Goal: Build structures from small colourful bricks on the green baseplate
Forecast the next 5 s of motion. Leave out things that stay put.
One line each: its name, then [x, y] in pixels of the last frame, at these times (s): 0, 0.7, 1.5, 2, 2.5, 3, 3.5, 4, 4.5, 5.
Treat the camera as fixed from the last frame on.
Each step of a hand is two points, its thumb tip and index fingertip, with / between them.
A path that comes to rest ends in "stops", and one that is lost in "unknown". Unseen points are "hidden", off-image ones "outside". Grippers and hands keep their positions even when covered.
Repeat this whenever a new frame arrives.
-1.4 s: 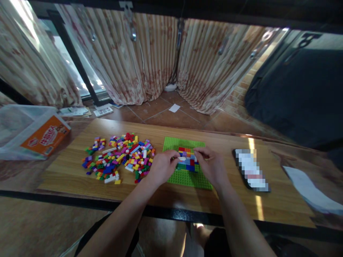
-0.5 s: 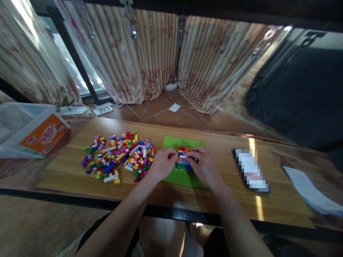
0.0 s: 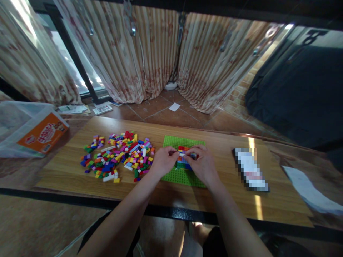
small yellow brick: hidden hidden hidden hidden hidden hidden [166, 150] [161, 156] hidden hidden
left hand: [178, 153]/[179, 157] [178, 153]/[179, 157] [165, 144]/[167, 148] [135, 134]/[135, 137] [132, 136]/[133, 139] [135, 136]/[136, 139] [139, 138]/[140, 140] [140, 141]/[143, 143] [151, 152]/[155, 149] [167, 151]/[170, 148]
right hand: [184, 155]/[185, 156] [184, 153]/[185, 154] [197, 145]/[195, 148] [155, 166]/[152, 166] [148, 161]/[148, 160] [149, 159]/[148, 161] [162, 153]/[164, 149] [163, 157]/[159, 155] [157, 161]/[153, 160] [170, 150]/[168, 149]

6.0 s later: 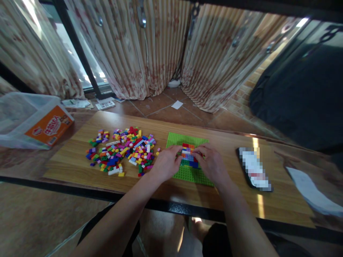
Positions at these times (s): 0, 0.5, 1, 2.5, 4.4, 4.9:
left hand: [180, 156]/[184, 151] [180, 157]/[185, 153] [181, 157]/[185, 153] [185, 160]/[184, 148] [161, 192]/[172, 184] [161, 186]/[173, 183]
right hand: [194, 152]/[191, 155] [193, 152]/[191, 156] [197, 147]/[197, 147] [207, 140]/[198, 145] unknown

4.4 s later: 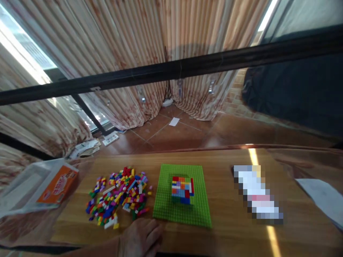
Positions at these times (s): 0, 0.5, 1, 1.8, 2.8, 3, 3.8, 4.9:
pile of loose colourful bricks: [118, 196] [118, 196] [118, 196] [118, 196] [119, 204] [121, 203] [116, 206] [115, 199]
left hand: [155, 244]/[165, 233] [153, 238]/[165, 232] [156, 242]/[161, 234] [71, 204]/[71, 206] [96, 210]/[92, 197] [98, 209]/[95, 198] [92, 210]/[98, 198] [92, 210]/[100, 199]

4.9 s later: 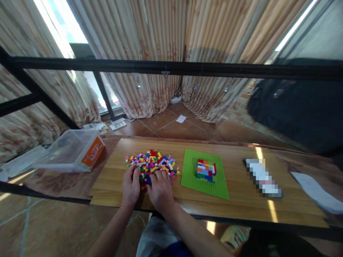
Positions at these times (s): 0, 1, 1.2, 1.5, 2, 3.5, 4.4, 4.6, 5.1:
blue brick: hidden [184, 205] [187, 207] [182, 197] [179, 192] stops
blue brick: hidden [184, 206] [188, 208] [200, 199] [202, 198] [210, 169] [201, 168] [201, 168] hidden
left hand: [136, 170]/[138, 165] [184, 201]/[183, 198] [186, 204]/[186, 202] [184, 199]/[183, 192] [180, 193]/[180, 189] stops
right hand: [148, 186]/[150, 180] [184, 210]/[177, 197] [189, 212]/[182, 201] [203, 201]/[197, 193] [205, 198]/[199, 195] [212, 170]/[209, 168] [202, 167]/[199, 166] [202, 167]/[199, 166] [204, 170]/[199, 166]

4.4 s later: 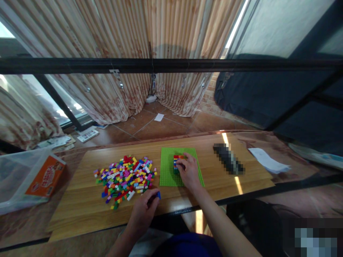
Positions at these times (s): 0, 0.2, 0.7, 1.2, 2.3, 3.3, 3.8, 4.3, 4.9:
blue brick: [159, 194] [159, 195] [159, 195] [158, 196] [157, 190] [177, 163] [177, 164] [178, 165] hidden
left hand: [157, 198]/[160, 192] [157, 198]/[160, 192] [158, 199]/[161, 192] [158, 198]/[161, 192] [156, 193]/[161, 187] [174, 171]/[176, 164] [174, 168]/[176, 167] [163, 177]/[167, 171] [145, 201]/[147, 193]
right hand: [178, 164]/[175, 163] [178, 164]/[175, 163] [180, 167]/[175, 164] [181, 169]/[175, 164] [181, 169]/[175, 164] [180, 160]/[183, 158] [180, 161]/[182, 157] [193, 163]/[192, 160] [160, 189]/[157, 181]

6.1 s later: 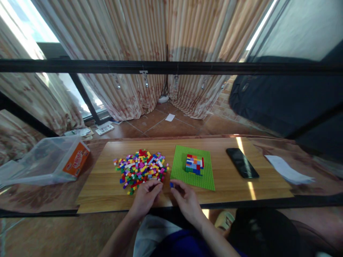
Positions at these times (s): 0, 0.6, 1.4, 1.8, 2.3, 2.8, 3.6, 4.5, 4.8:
small blue brick: [172, 185] [195, 170] [188, 164] hidden hidden hidden hidden hidden hidden
left hand: [162, 184]/[163, 189] [146, 174]/[147, 171] stops
right hand: [173, 189]/[170, 183] [195, 172]/[194, 169] [189, 164]/[186, 164] [190, 165]/[186, 165] [190, 169]/[186, 167] [202, 167]/[197, 164] [161, 166]/[160, 166] [156, 160]/[159, 156] [158, 160]/[158, 159]

